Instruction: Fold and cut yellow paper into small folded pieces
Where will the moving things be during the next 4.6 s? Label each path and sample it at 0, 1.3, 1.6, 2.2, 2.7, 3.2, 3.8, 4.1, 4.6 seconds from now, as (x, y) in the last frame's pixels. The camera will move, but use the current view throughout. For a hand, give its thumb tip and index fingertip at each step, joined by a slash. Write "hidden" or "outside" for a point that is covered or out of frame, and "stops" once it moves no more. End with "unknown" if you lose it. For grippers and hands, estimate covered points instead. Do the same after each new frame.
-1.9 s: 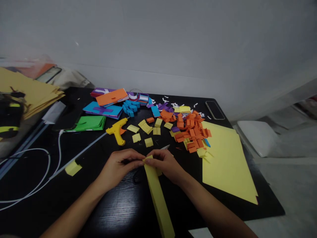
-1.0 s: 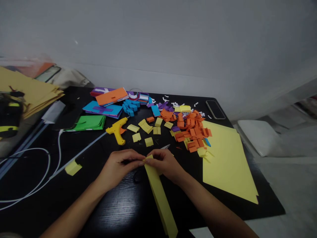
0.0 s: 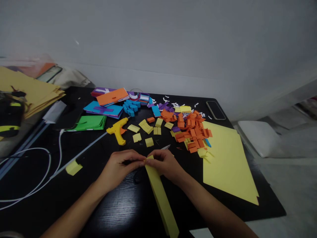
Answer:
long folded yellow paper strip: (160, 195) (156, 189) (156, 182) (155, 180) (144, 165) (136, 156) (137, 153) (135, 154) (140, 160)
left hand: (144, 162)/(147, 161) (142, 156)/(141, 163) (140, 154)/(138, 161) (140, 152)/(139, 158) (139, 148)/(139, 154) (132, 143)/(126, 158) (144, 159)/(142, 146) (145, 163)/(141, 151) (147, 170)/(145, 157)

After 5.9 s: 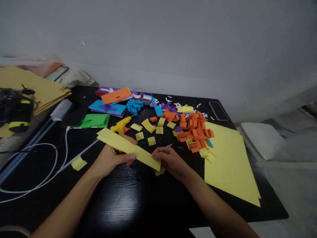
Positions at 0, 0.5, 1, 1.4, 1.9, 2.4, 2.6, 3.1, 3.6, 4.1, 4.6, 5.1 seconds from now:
long folded yellow paper strip: (130, 149) (139, 158) (144, 163) (147, 167) (147, 168) (150, 173) (153, 175) (156, 179) (154, 180) (155, 182) (145, 166) (145, 153)
left hand: (137, 155)/(135, 143) (145, 167)/(143, 153) (147, 169)/(144, 154) (147, 170)/(144, 156) (140, 167)/(138, 153) (143, 171)/(142, 157) (141, 170)/(139, 157) (140, 173)/(137, 161) (142, 158)/(141, 160) (142, 166)/(140, 172) (126, 150)/(121, 157) (113, 133)/(128, 141)
right hand: (151, 156)/(153, 158) (148, 161)/(150, 164) (148, 161)/(150, 165) (146, 161)/(150, 167) (147, 163)/(152, 168) (146, 164)/(152, 171) (146, 164)/(150, 171) (146, 165)/(150, 172) (144, 169)/(147, 176) (142, 172)/(146, 179) (155, 165)/(159, 171) (152, 156)/(156, 164)

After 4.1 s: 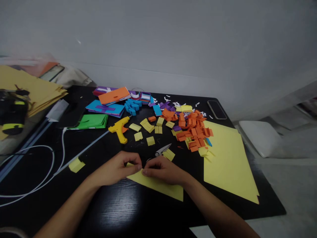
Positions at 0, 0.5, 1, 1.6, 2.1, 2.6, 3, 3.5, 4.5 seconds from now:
long folded yellow paper strip: (155, 182) (144, 166) (144, 154) (125, 149) (125, 152) (143, 170) (123, 155) (126, 159) (119, 159)
left hand: (141, 166)/(139, 173) (125, 151)/(119, 158) (111, 134)/(126, 141) (132, 144)/(130, 153) (117, 135)/(116, 139) (140, 149)/(136, 159) (118, 135)/(115, 138) (118, 134)/(116, 138) (109, 132)/(104, 136)
right hand: (141, 173)/(146, 179) (154, 165)/(158, 171) (151, 156)/(155, 165) (147, 161)/(149, 170) (147, 163)/(149, 171) (144, 167)/(147, 175) (144, 170)/(148, 179) (144, 172)/(148, 179) (147, 179)/(149, 186)

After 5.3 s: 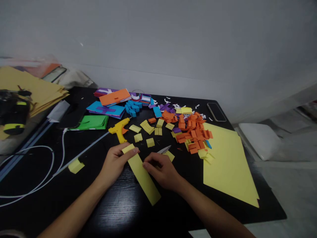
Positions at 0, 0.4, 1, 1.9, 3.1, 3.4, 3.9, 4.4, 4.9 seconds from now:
long folded yellow paper strip: (141, 173) (144, 179) (149, 180) (139, 174) (135, 173) (135, 174) (135, 173) (134, 177) (134, 178)
left hand: (139, 149)/(136, 157) (137, 147)/(135, 154) (140, 147)/(140, 155) (145, 152)/(145, 160) (149, 155)/(148, 159) (150, 156)/(150, 160) (142, 150)/(141, 149) (140, 155)/(141, 154) (142, 155)/(141, 155)
right hand: (143, 164)/(144, 168) (143, 166)/(145, 169) (143, 164)/(144, 168) (143, 159)/(148, 159) (149, 154)/(151, 156) (148, 153)/(151, 158) (150, 151)/(152, 156) (148, 153)/(149, 157) (147, 154)/(148, 157)

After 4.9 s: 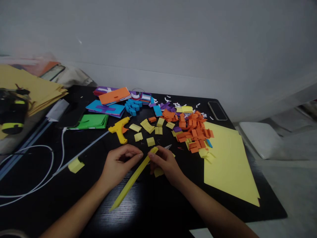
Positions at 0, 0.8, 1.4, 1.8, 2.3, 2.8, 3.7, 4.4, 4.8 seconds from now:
long folded yellow paper strip: (134, 177) (134, 178) (133, 174) (136, 185) (138, 189) (141, 198) (133, 177) (136, 176) (133, 174)
left hand: (143, 154)/(142, 154) (140, 153)/(140, 155) (144, 155)/(142, 156) (146, 156)/(144, 157) (144, 160)/(143, 161) (146, 158)/(143, 161) (150, 156)/(150, 163) (150, 157)/(150, 160) (153, 163)/(150, 164)
right hand: (148, 153)/(149, 156) (148, 153)/(149, 156) (149, 154)/(150, 156) (146, 157)/(148, 156) (143, 161)/(147, 162) (148, 160)/(150, 161) (150, 153)/(154, 145) (150, 151)/(154, 153) (151, 151)/(155, 151)

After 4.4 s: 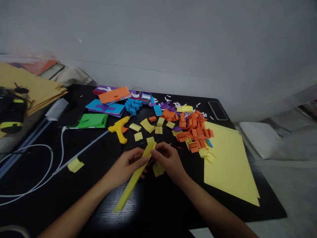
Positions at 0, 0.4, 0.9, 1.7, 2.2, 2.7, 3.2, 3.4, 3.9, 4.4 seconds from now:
long folded yellow paper strip: (136, 175) (133, 173) (132, 179) (127, 184) (125, 182) (124, 184) (122, 187) stops
left hand: (150, 156)/(150, 160) (153, 163)/(150, 163) (150, 157)/(148, 163) (147, 156)/(145, 163) (146, 157)/(143, 163) (146, 157)/(142, 164) stops
right hand: (150, 151)/(154, 152) (151, 151)/(155, 151) (149, 153)/(153, 150) (146, 159)/(147, 154) (145, 162)/(146, 156) (145, 162)/(147, 158) (144, 163)/(146, 159) stops

